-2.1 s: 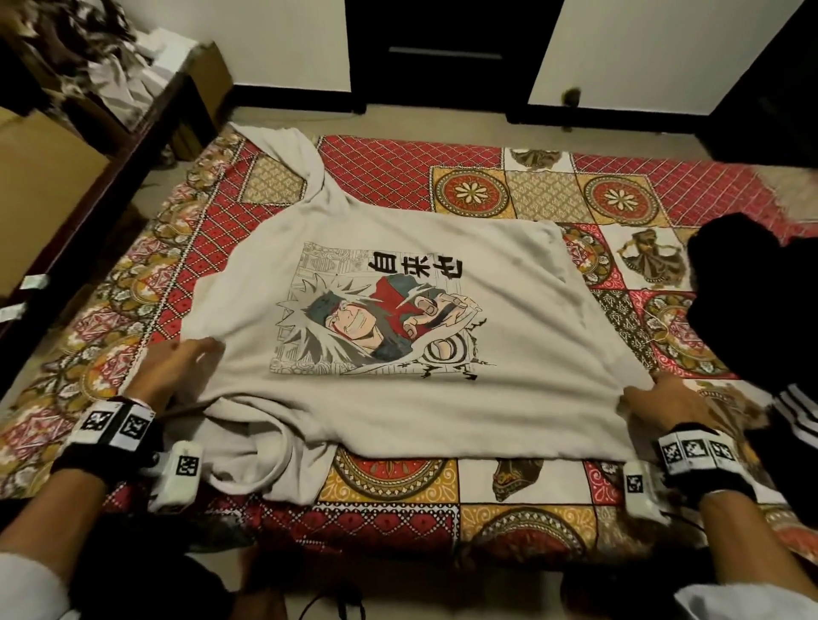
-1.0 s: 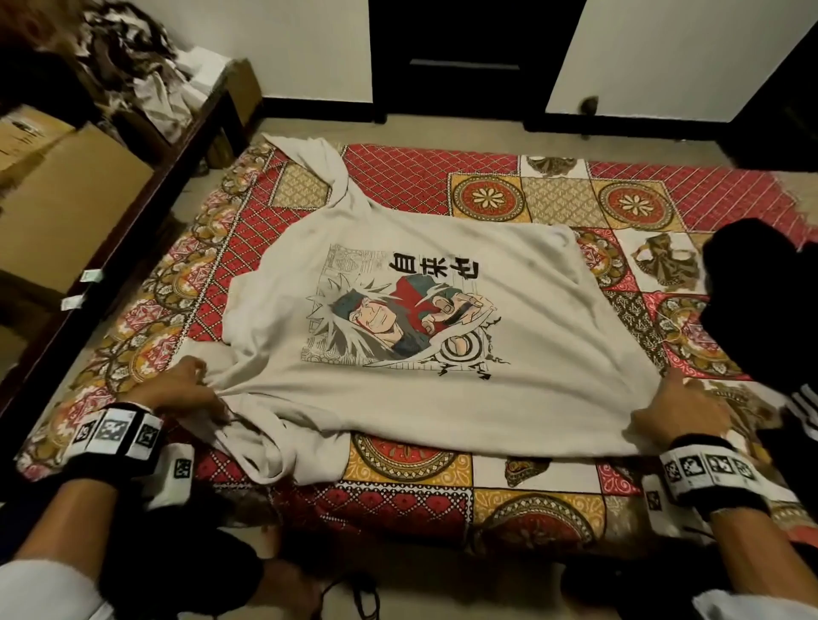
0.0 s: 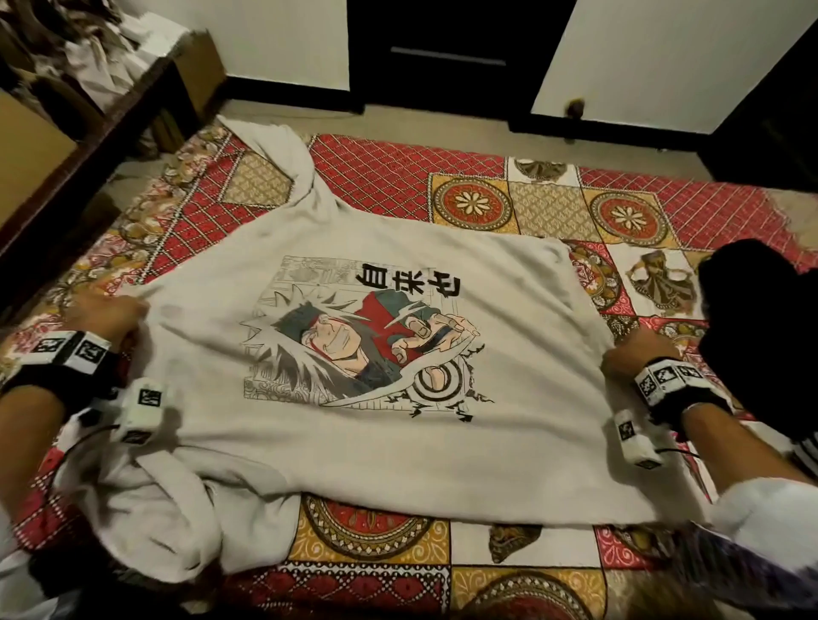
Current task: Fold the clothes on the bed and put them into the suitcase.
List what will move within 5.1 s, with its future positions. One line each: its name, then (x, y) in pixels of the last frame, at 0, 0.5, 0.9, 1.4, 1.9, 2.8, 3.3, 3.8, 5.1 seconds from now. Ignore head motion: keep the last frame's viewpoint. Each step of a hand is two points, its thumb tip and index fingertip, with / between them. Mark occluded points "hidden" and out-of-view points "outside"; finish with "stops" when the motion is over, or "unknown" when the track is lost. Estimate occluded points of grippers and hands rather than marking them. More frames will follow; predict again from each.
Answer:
white sweatshirt with anime print: (383, 358) (385, 358) (381, 355) (384, 353) (387, 352) (399, 350) (404, 371) (427, 406) (395, 425)
left hand: (146, 316)/(141, 328) (248, 244)/(232, 239) (269, 242)/(260, 236) (267, 229)/(251, 232) (248, 225)/(246, 224) (363, 237)/(374, 198) unknown
right hand: (607, 360)/(627, 363) (587, 281)/(588, 265) (561, 257)/(548, 251) (559, 263)/(554, 260) (606, 247)/(617, 253) (583, 254)/(589, 252) (645, 309)/(638, 295) (687, 430)/(677, 416) (669, 497)/(674, 501)

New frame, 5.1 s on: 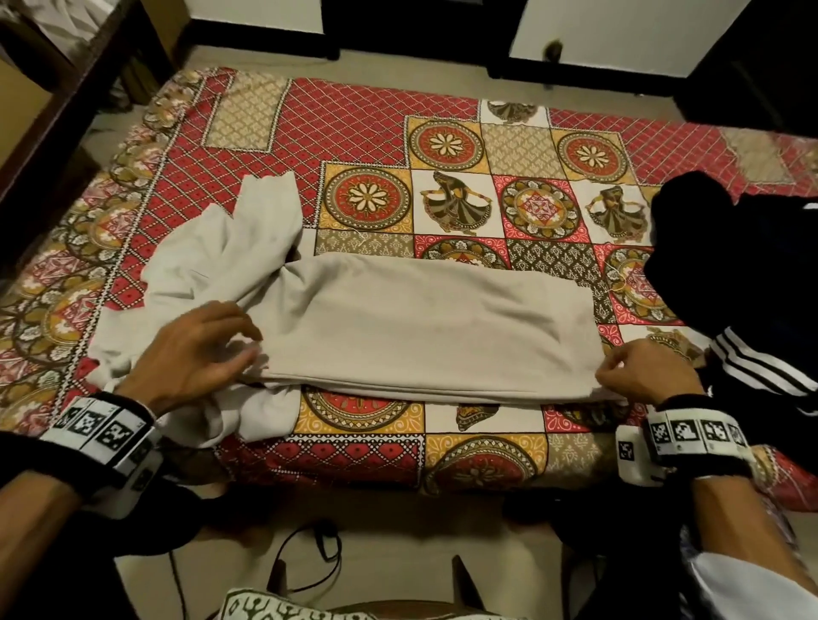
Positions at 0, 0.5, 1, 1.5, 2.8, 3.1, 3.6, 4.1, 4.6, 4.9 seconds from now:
white sweatshirt with anime print: (377, 326) (395, 318) (361, 320) (350, 334) (357, 340) (307, 336) (378, 315) (348, 331) (355, 325) (380, 322)
left hand: (260, 347)/(257, 342) (154, 354)/(156, 336) (134, 322)/(128, 331) (169, 323)/(173, 331) (123, 316)/(121, 321) (157, 282)/(134, 235) (147, 265)/(138, 261) (161, 235)/(148, 272) (110, 249)/(109, 250) (174, 222)/(181, 198)
right hand: (603, 378)/(606, 381) (247, 288)/(272, 295) (190, 296)/(182, 277) (150, 435)/(137, 440) (204, 396)/(210, 395) (323, 327)/(324, 310) (250, 276)/(257, 257) (134, 297)/(150, 268) (249, 281)/(244, 265) (293, 256)/(290, 247)

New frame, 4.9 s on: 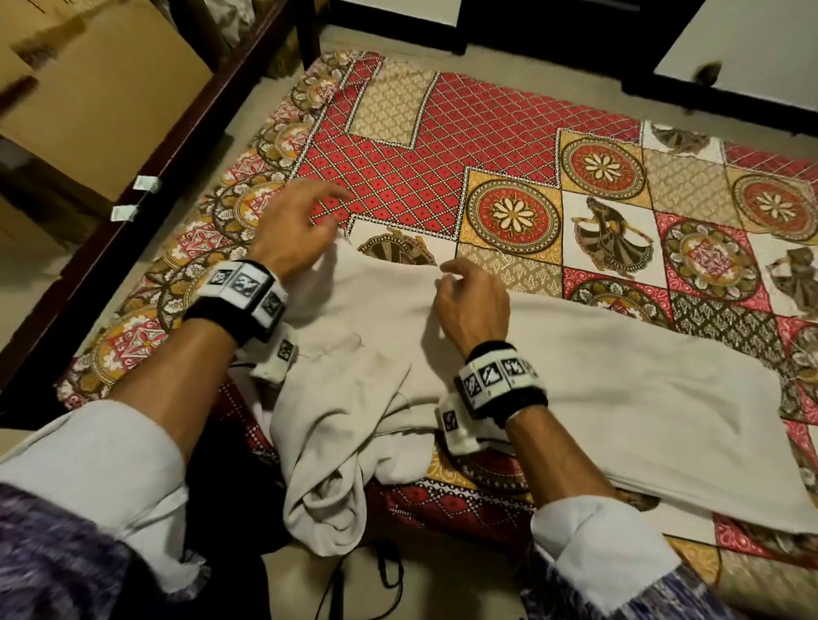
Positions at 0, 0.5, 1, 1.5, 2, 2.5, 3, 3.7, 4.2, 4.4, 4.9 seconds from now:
white sweatshirt with anime print: (537, 371) (564, 377) (548, 370) (539, 362) (483, 360) (489, 359) (490, 367) (520, 368) (497, 353) (494, 360) (514, 375)
left hand: (336, 219)/(346, 193) (347, 279)/(361, 259) (345, 252)/(349, 250) (337, 232)/(340, 228) (355, 257)/(355, 249) (386, 257)/(383, 250) (426, 298)/(422, 255) (463, 441)/(460, 435) (495, 463)/(523, 459) (476, 417)/(477, 422) (393, 371)/(389, 369)
right hand: (449, 276)/(443, 263) (451, 297)/(436, 279) (419, 285)/(417, 268) (426, 272)/(428, 259) (528, 352)/(529, 304) (674, 394)/(705, 340) (730, 478)/(764, 439) (645, 527)/(611, 468) (705, 455)/(708, 430) (710, 470)/(720, 402) (407, 399)/(423, 359)

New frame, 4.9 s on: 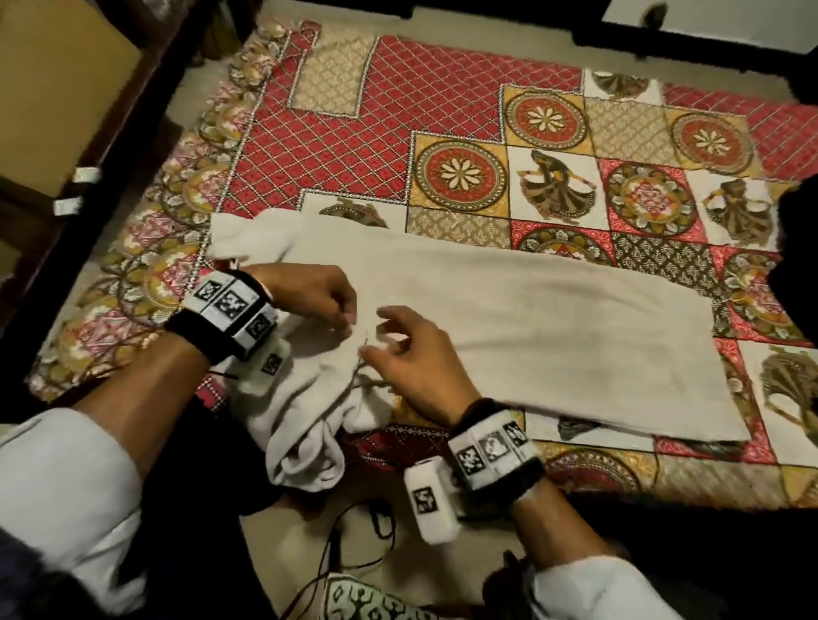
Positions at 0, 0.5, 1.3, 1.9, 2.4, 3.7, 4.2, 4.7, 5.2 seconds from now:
white sweatshirt with anime print: (460, 320) (403, 332) (458, 321) (453, 317) (452, 316) (438, 318) (459, 327) (442, 325) (445, 328)
left hand: (349, 330)/(345, 328) (306, 251)/(321, 259) (359, 316)/(342, 316) (342, 277)/(325, 294) (421, 337)/(403, 313) (374, 333)/(358, 278) (296, 285)/(296, 279) (274, 340)/(294, 330) (277, 354)/(297, 336)
right hand: (359, 350)/(374, 314) (366, 317)/(370, 301) (725, 257)/(748, 221) (697, 237)/(695, 248) (668, 264)/(673, 256) (656, 305)/(665, 287) (393, 396)/(388, 384) (284, 401)/(308, 412) (307, 393)/(322, 376)

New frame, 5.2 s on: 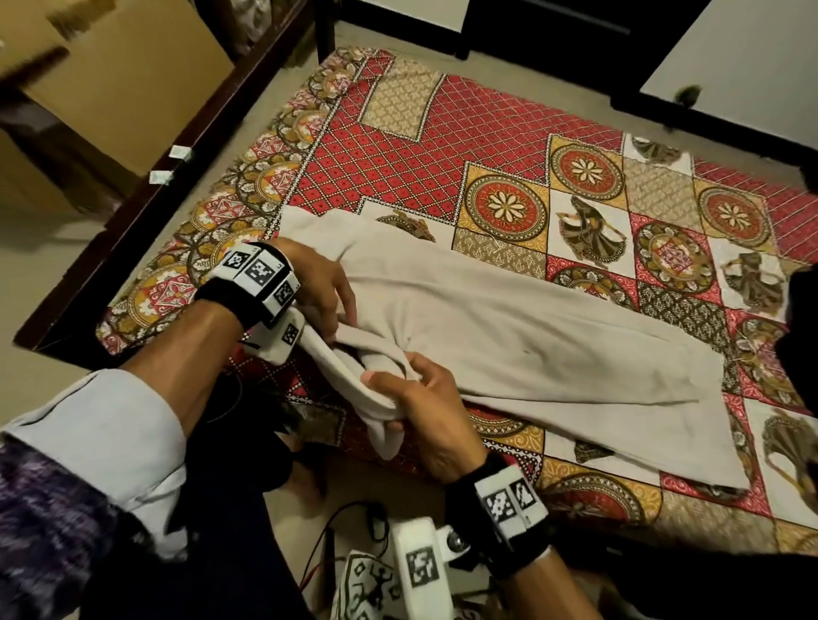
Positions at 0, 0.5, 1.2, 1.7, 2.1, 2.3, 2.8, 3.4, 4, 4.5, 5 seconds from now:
white sweatshirt with anime print: (492, 339) (490, 337) (487, 328) (499, 333) (504, 338) (497, 338) (522, 341) (517, 333) (503, 331) (499, 329) (488, 333)
left hand: (332, 339)/(349, 326) (342, 308)/(327, 304) (339, 306)/(321, 297) (352, 291)/(347, 285) (416, 355)/(419, 350) (417, 346)/(414, 341) (435, 355)/(420, 345) (459, 406)/(414, 365) (450, 385)/(433, 372) (435, 394)/(428, 375) (408, 302)/(403, 285)
right hand: (368, 374)/(377, 363) (316, 367)/(330, 319) (637, 284)/(641, 294) (607, 319)/(604, 324) (523, 434)/(583, 393) (511, 457)/(535, 410) (799, 305)/(769, 297) outside (795, 77)/(790, 59) (749, 293)/(751, 285) (687, 365)/(689, 371)

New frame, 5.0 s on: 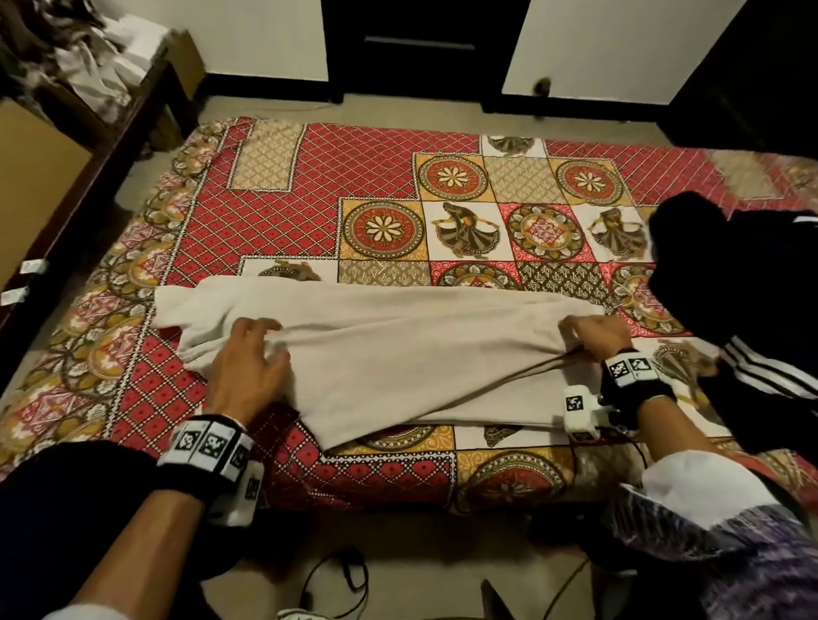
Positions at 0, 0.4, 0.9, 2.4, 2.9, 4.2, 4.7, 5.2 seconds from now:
white sweatshirt with anime print: (377, 352) (377, 346) (389, 349) (296, 352) (282, 334) (294, 340) (300, 351) (302, 351)
left hand: (285, 346)/(280, 331) (265, 326)/(264, 324) (358, 371)/(349, 338) (336, 282)/(357, 283) (246, 305)/(254, 308) (197, 354)/(164, 337) (285, 334)/(263, 297) (260, 315)/(220, 285)
right hand: (566, 325)/(567, 330) (583, 316)/(577, 317) (542, 344)/(541, 328) (323, 282)/(327, 290) (290, 327)/(295, 311) (315, 403)/(330, 363) (343, 322)/(368, 288) (358, 349)/(385, 310)

